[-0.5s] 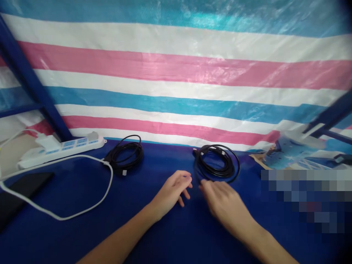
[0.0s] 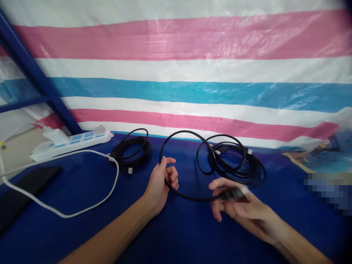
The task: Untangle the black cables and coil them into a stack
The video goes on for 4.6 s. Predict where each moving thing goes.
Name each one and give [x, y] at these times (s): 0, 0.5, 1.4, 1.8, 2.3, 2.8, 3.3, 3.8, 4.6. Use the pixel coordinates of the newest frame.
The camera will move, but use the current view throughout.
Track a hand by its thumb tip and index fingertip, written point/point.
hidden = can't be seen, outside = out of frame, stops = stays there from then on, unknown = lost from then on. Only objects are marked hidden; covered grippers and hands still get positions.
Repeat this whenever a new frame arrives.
black HDMI cable: [206, 160] [218, 177] [206, 169] [210, 179] [213, 183] [210, 188] [203, 189] [194, 175] [204, 172]
left hand: [168, 154]/[176, 162] [191, 175]/[193, 179] [188, 173]/[188, 173] [196, 218]/[201, 214] [205, 207]/[206, 209] [197, 186]/[195, 187] [197, 201]/[195, 200] [181, 171]/[176, 172] [188, 178]/[190, 183]
right hand: [233, 208]/[210, 192] [205, 199]/[202, 214] [203, 196]/[197, 201] [219, 193]/[222, 174] [217, 192]/[211, 197] [202, 216]/[199, 219] [206, 208]/[203, 207] [206, 200]/[200, 204] [207, 184]/[204, 184]

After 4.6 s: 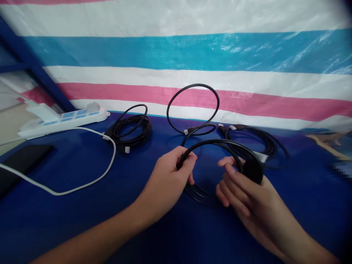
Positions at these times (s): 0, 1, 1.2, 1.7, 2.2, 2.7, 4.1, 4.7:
black HDMI cable: [212, 154] [236, 197] [229, 179] [227, 170] [220, 189] [219, 178] [219, 215] [214, 214]
left hand: [196, 157]/[197, 164] [264, 226]/outside [235, 191]/[241, 228] [223, 188]/[222, 184] [222, 188]/[210, 187] [214, 179]/[210, 178] [230, 240]/[225, 191] [200, 211]/[211, 185]
right hand: [222, 164]/[217, 165] [237, 187]/[245, 161] [235, 180]/[234, 168] [241, 166]/[243, 147] [214, 194]/[227, 205] [221, 172]/[217, 177] [218, 222]/[211, 225] [217, 193]/[203, 177]

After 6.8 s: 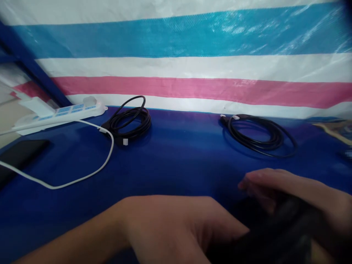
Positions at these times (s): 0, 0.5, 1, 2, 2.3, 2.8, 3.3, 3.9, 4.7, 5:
black HDMI cable: [272, 235] [253, 231] [219, 206] [142, 133] [129, 120] stops
black HDMI cable: [256, 134] [256, 134] [256, 134] [256, 134] [256, 134] [262, 131] [258, 137] [231, 144] [278, 159] [286, 164]

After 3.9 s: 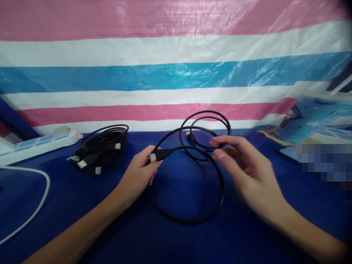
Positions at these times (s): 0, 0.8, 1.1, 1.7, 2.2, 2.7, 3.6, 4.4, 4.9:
black HDMI cable: [195, 158] [226, 166] [232, 169] [223, 160] [187, 152] [179, 143] [201, 161] [199, 154] [193, 161]
left hand: [164, 157]/[162, 158] [171, 179]/[178, 181] [176, 194]/[186, 178] [176, 164]/[175, 180] [141, 141]/[146, 156] [140, 143]/[138, 142] [152, 153]/[168, 154] [227, 260]/[220, 202] [182, 169]/[198, 194]
right hand: [221, 149]/[217, 139] [185, 225]/[176, 243] [189, 194]/[168, 235] [216, 148]/[222, 150] [195, 162]/[193, 153] unknown

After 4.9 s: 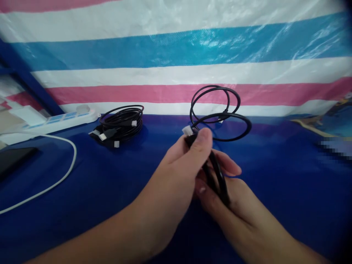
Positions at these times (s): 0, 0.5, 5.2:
black HDMI cable: [216, 139] [214, 140] [227, 183]
left hand: [216, 133]/[231, 163] [277, 192]/[287, 197] [213, 163]/[198, 227]
right hand: [194, 182]/[181, 165] [206, 187]/[197, 198] [223, 182]/[211, 157]

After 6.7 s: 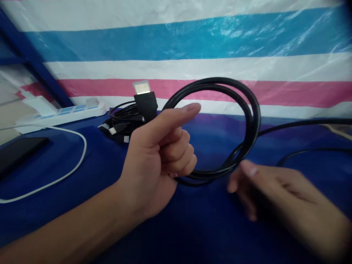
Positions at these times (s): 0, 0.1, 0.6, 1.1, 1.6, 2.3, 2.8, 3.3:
black HDMI cable: [215, 128] [220, 131] [241, 173] [255, 198] [231, 184] [284, 174] [269, 175] [259, 176]
left hand: [197, 109]/[156, 146] [197, 111]/[157, 148] [237, 142]/[190, 170] [267, 217]/[225, 220] [221, 199]/[216, 185] [213, 113]/[217, 137] [186, 162]/[216, 163] outside/[257, 252]
right hand: [241, 167]/[232, 187] [234, 167]/[214, 182] [253, 169]/[247, 159] unknown

